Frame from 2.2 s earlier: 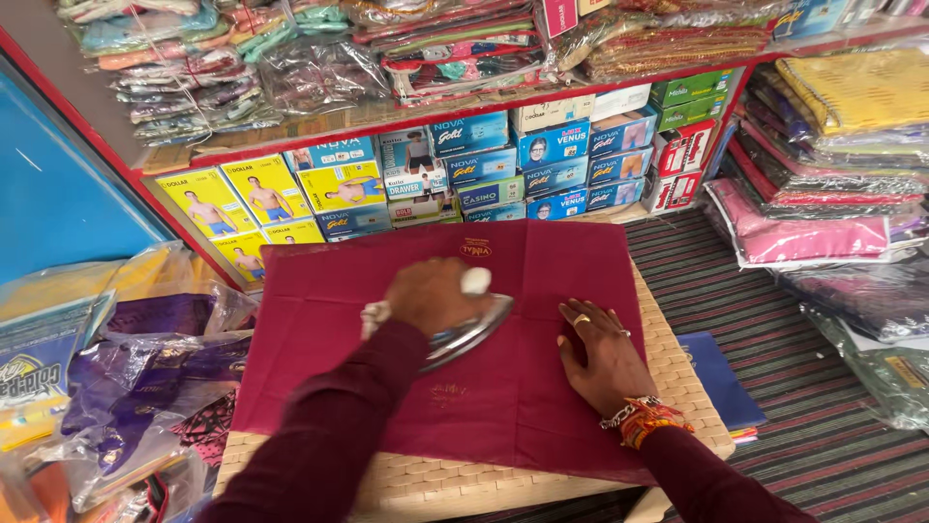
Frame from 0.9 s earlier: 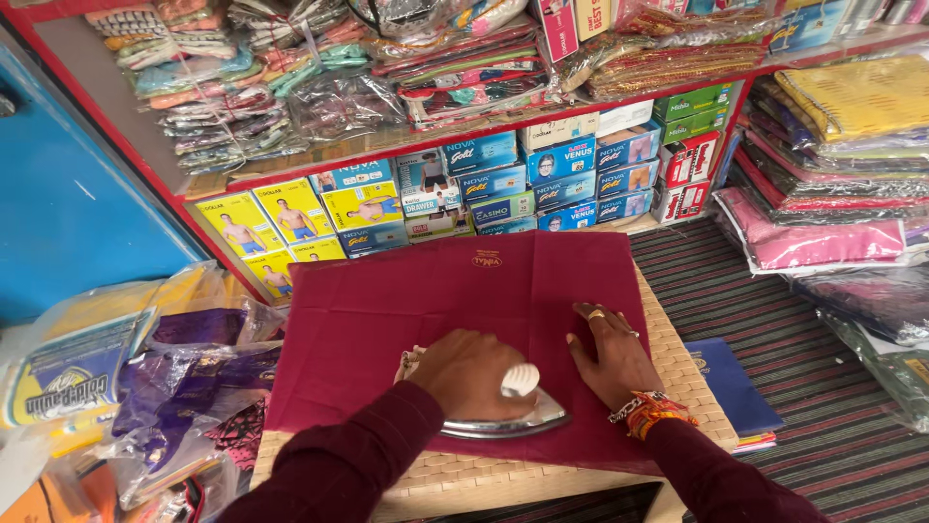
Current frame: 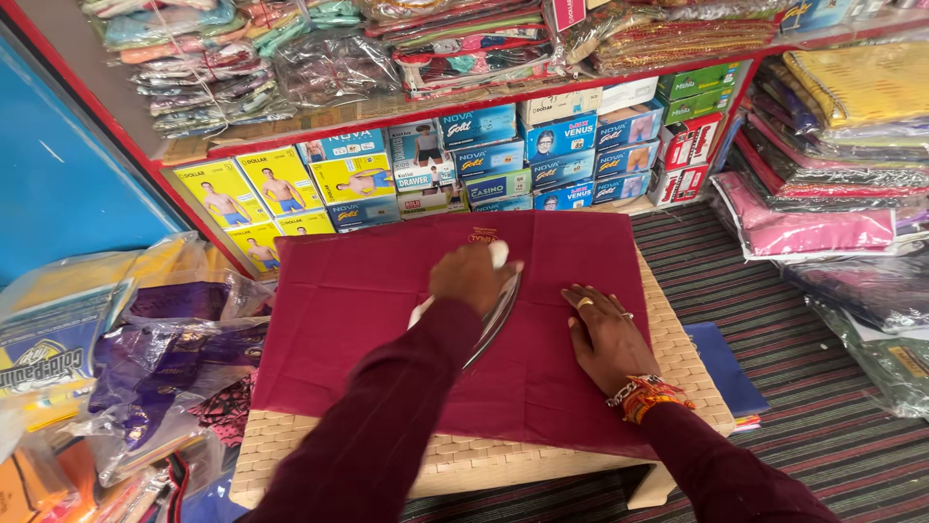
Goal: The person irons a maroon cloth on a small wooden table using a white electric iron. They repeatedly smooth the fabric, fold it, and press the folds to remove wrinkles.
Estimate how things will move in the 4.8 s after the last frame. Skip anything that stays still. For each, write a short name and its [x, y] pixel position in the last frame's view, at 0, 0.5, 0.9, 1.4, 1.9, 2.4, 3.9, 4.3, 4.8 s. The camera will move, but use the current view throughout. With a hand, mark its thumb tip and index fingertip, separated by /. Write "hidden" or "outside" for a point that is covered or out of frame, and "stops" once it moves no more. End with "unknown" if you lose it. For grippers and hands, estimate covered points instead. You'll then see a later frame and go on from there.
white and chrome electric iron: [476, 309] [456, 347] [459, 316] [423, 371] [370, 305] [368, 337] [450, 333] [464, 290] [490, 278]
maroon cloth with gold logo: [460, 328] [460, 328] [460, 328] [460, 328] [455, 331] [438, 364] stops
left hand: [521, 267]/[485, 274] [476, 307]/[458, 295] [489, 280]/[462, 274] [446, 325]/[418, 313] [384, 261]/[349, 265] [389, 294]/[358, 294] [463, 284]/[445, 273] [480, 248]/[461, 242] [506, 235]/[486, 232]
right hand: [575, 319]/[568, 291] [576, 322]/[562, 295] [578, 324]/[562, 298] [542, 324]/[532, 289] [422, 369]/[425, 320] [447, 354]/[445, 320] [516, 330]/[536, 278] [520, 326]/[536, 278] [524, 323]/[543, 276]

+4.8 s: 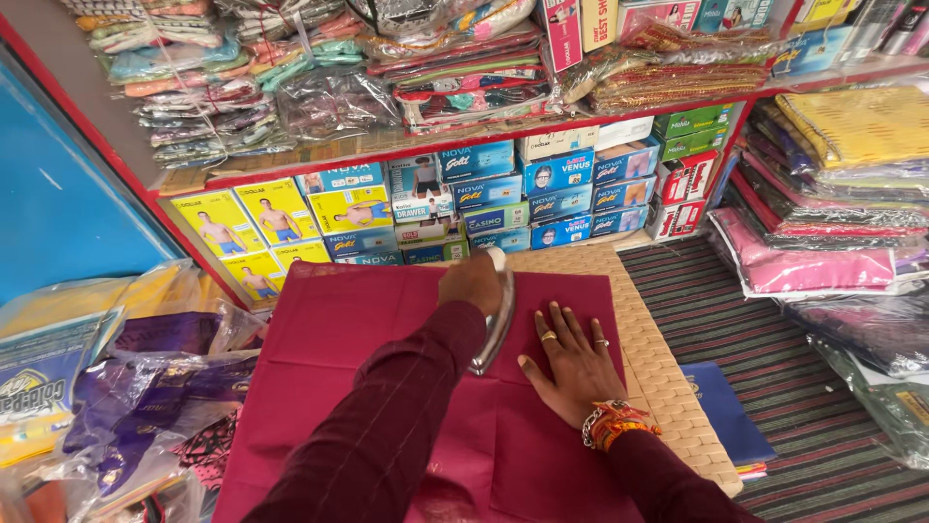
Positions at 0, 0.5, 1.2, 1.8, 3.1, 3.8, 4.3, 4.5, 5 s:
white and chrome electric iron: [489, 312] [458, 317] [434, 339] [427, 347] [392, 384] [432, 369] [444, 378] [451, 390] [482, 377]
maroon cloth with gold logo: [436, 404] [436, 404] [436, 404] [436, 404] [405, 364] [414, 367] stops
left hand: [506, 269]/[486, 265] [478, 266]/[453, 263] [457, 293]/[431, 289] [446, 301]/[411, 293] [410, 335]/[384, 332] [462, 324]/[434, 316] [484, 338]/[457, 327] [493, 361]/[474, 340] [525, 367]/[500, 337]
right hand: [524, 361]/[543, 312] [523, 361]/[532, 308] [521, 366]/[531, 317] [522, 365]/[531, 317] [456, 333]/[466, 294] [553, 352]/[556, 310] [560, 344]/[557, 308] [561, 342]/[559, 307] [569, 338]/[560, 309]

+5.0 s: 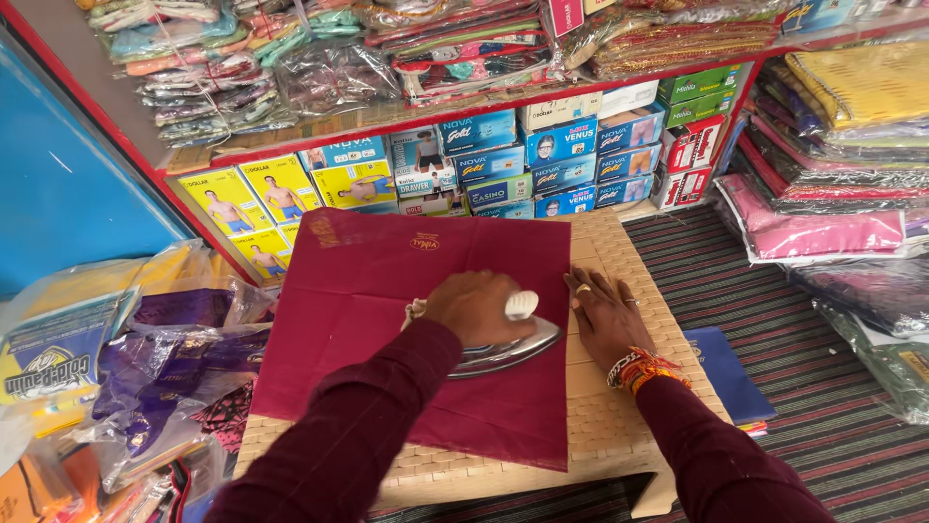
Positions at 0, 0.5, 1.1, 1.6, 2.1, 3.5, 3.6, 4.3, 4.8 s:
white and chrome electric iron: [491, 338] [515, 353] [491, 390] [490, 405] [485, 416] [467, 368] [454, 338] [436, 389] [373, 319]
left hand: [532, 328]/[507, 300] [566, 340]/[541, 315] [535, 373]/[505, 357] [539, 407]/[517, 379] [535, 426]/[517, 395] [509, 329]/[480, 324] [495, 298]/[459, 302] [473, 354]/[444, 342] [387, 275]/[358, 283]
right hand: [576, 301]/[567, 273] [584, 302]/[573, 271] [564, 305]/[565, 270] [563, 304]/[563, 271] [562, 304]/[563, 271] [566, 301]/[565, 270] [567, 302]/[566, 271] [562, 306]/[565, 272] [445, 374]/[444, 323]

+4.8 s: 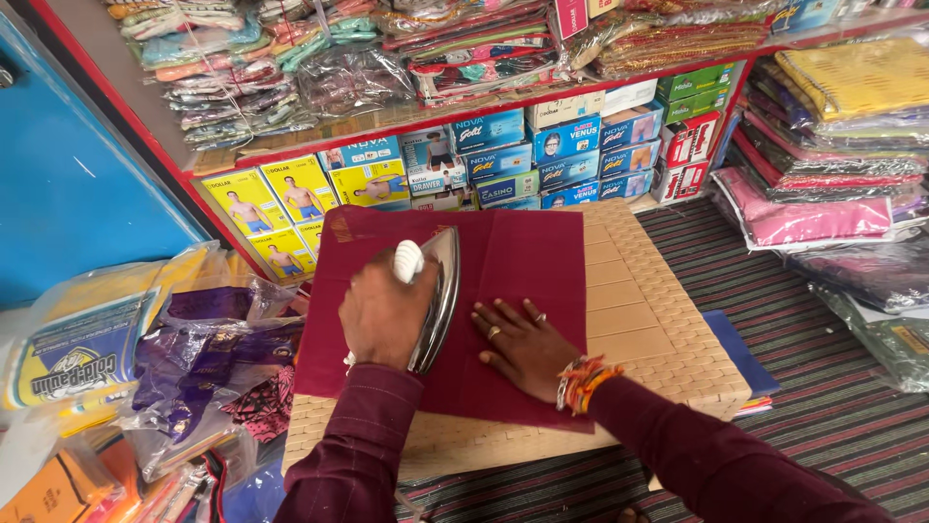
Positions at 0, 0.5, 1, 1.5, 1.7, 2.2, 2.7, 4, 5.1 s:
white and chrome electric iron: [421, 301] [444, 319] [486, 293] [511, 312] [517, 276] [531, 278] [540, 286] [519, 274] [512, 274]
maroon cloth with gold logo: [449, 312] [443, 330] [464, 318] stops
left hand: [435, 261]/[406, 269] [462, 286]/[433, 281] [501, 255]/[474, 253] [527, 272]/[502, 266] [537, 233]/[511, 231] [556, 236]/[531, 231] [561, 245]/[538, 242] [536, 230]/[512, 230] [529, 230]/[506, 227]
right hand: [480, 354]/[476, 309] [529, 304]/[534, 272] [577, 293]/[583, 259] [577, 294]/[582, 260] [579, 294]/[584, 262] [585, 288]/[590, 262] [599, 287]/[598, 259] [576, 293]/[581, 259] [576, 292]/[583, 259]

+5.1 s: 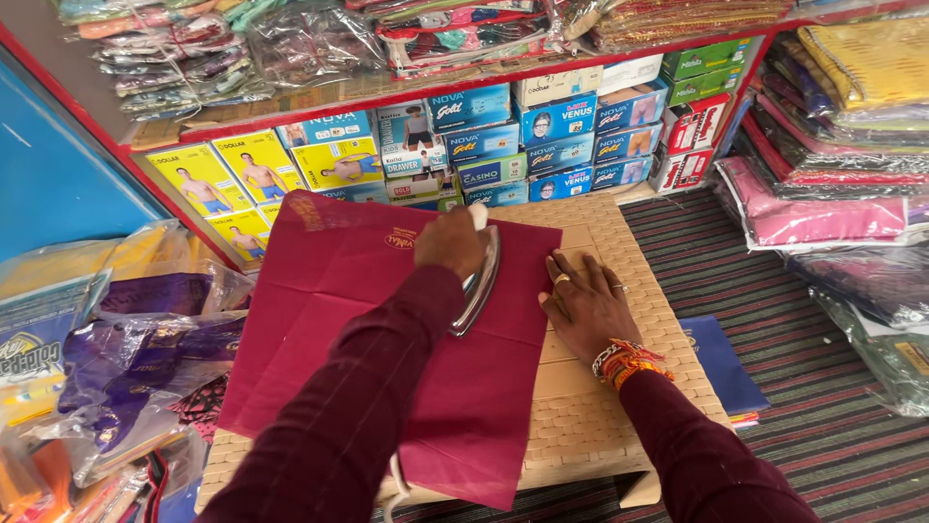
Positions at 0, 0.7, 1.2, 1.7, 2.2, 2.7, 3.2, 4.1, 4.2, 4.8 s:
white and chrome electric iron: [473, 276] [513, 285] [473, 285] [437, 271] [430, 380] [411, 387] [383, 362] [241, 299] [244, 296] [329, 330]
maroon cloth with gold logo: [395, 336] [395, 336] [395, 336] [395, 336] [395, 336] [395, 336] [395, 336] [348, 358] [353, 353] [416, 340]
left hand: [492, 227]/[469, 222] [541, 243]/[515, 238] [492, 238]/[465, 233] [449, 224]/[424, 225] [453, 333]/[422, 322] [432, 340]/[398, 327] [398, 316]/[363, 308] [223, 254]/[206, 277] [225, 250]/[208, 274] [348, 286]/[317, 286]
right hand: [544, 298]/[554, 260] [564, 287]/[566, 255] [541, 299]/[550, 262] [538, 297]/[551, 255] [530, 294]/[542, 252] [486, 322]/[498, 288] [471, 328]/[482, 289] [351, 372]/[361, 307] [353, 366]/[366, 304] [474, 365]/[484, 304]

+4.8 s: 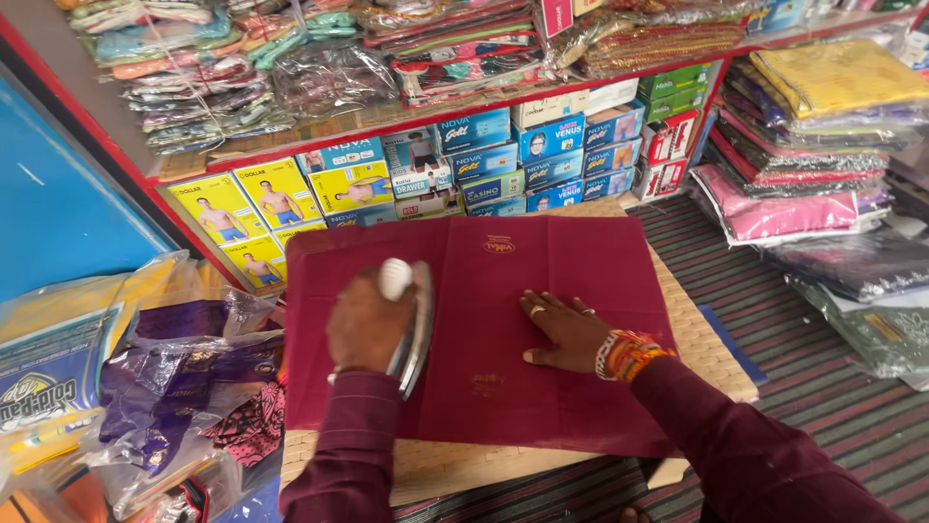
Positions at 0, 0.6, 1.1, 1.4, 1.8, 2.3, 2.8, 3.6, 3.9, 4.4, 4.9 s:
white and chrome electric iron: [401, 327] [396, 323] [328, 313] [313, 306] [330, 317] [457, 330] [394, 338] [407, 306] [453, 318] [399, 318] [393, 325]
maroon cloth with gold logo: [479, 331] [501, 339] [501, 339] [503, 335] [556, 325] [545, 345] stops
left hand: [417, 285]/[386, 288] [405, 284]/[374, 283] [318, 270]/[290, 284] [287, 259]/[277, 284] [328, 267]/[298, 278] [481, 287]/[454, 291] [409, 289]/[380, 298] [416, 263]/[389, 265] [459, 274]/[433, 276] [407, 271]/[377, 274] [398, 272]/[364, 269]
right hand: [527, 355]/[528, 300] [499, 329]/[511, 286] [438, 378]/[427, 323] [408, 424]/[399, 366] [510, 404]/[483, 336] [501, 306]/[511, 263] [506, 330]/[513, 286] [514, 312]/[522, 274] [513, 313]/[520, 275] [513, 315]/[518, 278] [475, 373]/[468, 315]

